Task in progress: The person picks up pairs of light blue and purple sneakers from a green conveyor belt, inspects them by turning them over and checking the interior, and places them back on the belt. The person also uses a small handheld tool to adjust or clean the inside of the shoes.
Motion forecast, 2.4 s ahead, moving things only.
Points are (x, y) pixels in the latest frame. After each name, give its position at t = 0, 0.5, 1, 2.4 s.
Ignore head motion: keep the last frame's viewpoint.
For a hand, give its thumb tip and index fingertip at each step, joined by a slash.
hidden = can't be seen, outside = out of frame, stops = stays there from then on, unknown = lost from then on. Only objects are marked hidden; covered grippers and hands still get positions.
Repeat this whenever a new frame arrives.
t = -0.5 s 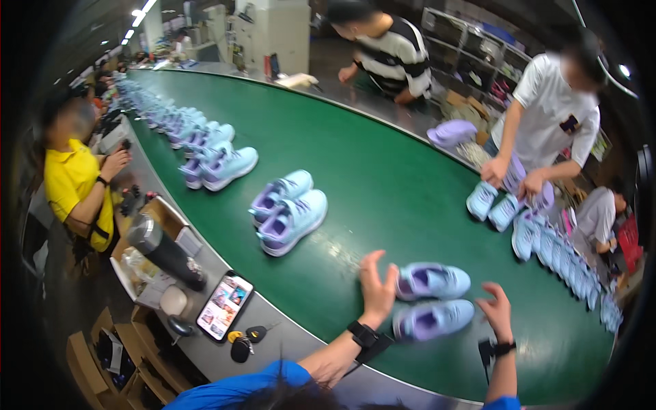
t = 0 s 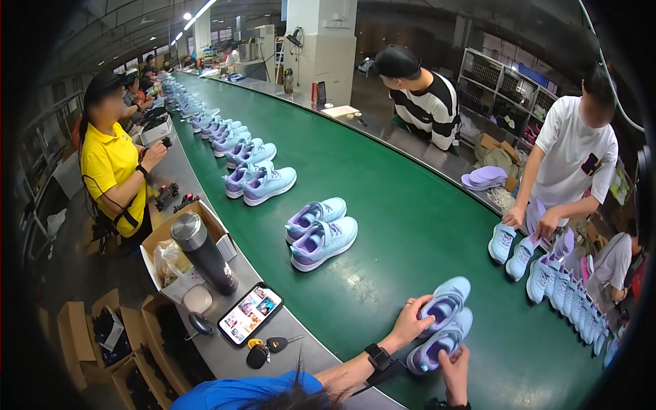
light blue and purple sneaker: (444, 304) (455, 311) (459, 310) (449, 316)
light blue and purple sneaker: (441, 341) (472, 334) stops
left hand: (432, 318)/(430, 297) (422, 323)/(438, 310) (425, 329)/(437, 306) (433, 318)/(427, 321)
right hand: (441, 353)/(457, 345) (471, 348)/(469, 339) (473, 351)/(467, 340) (477, 355)/(481, 347)

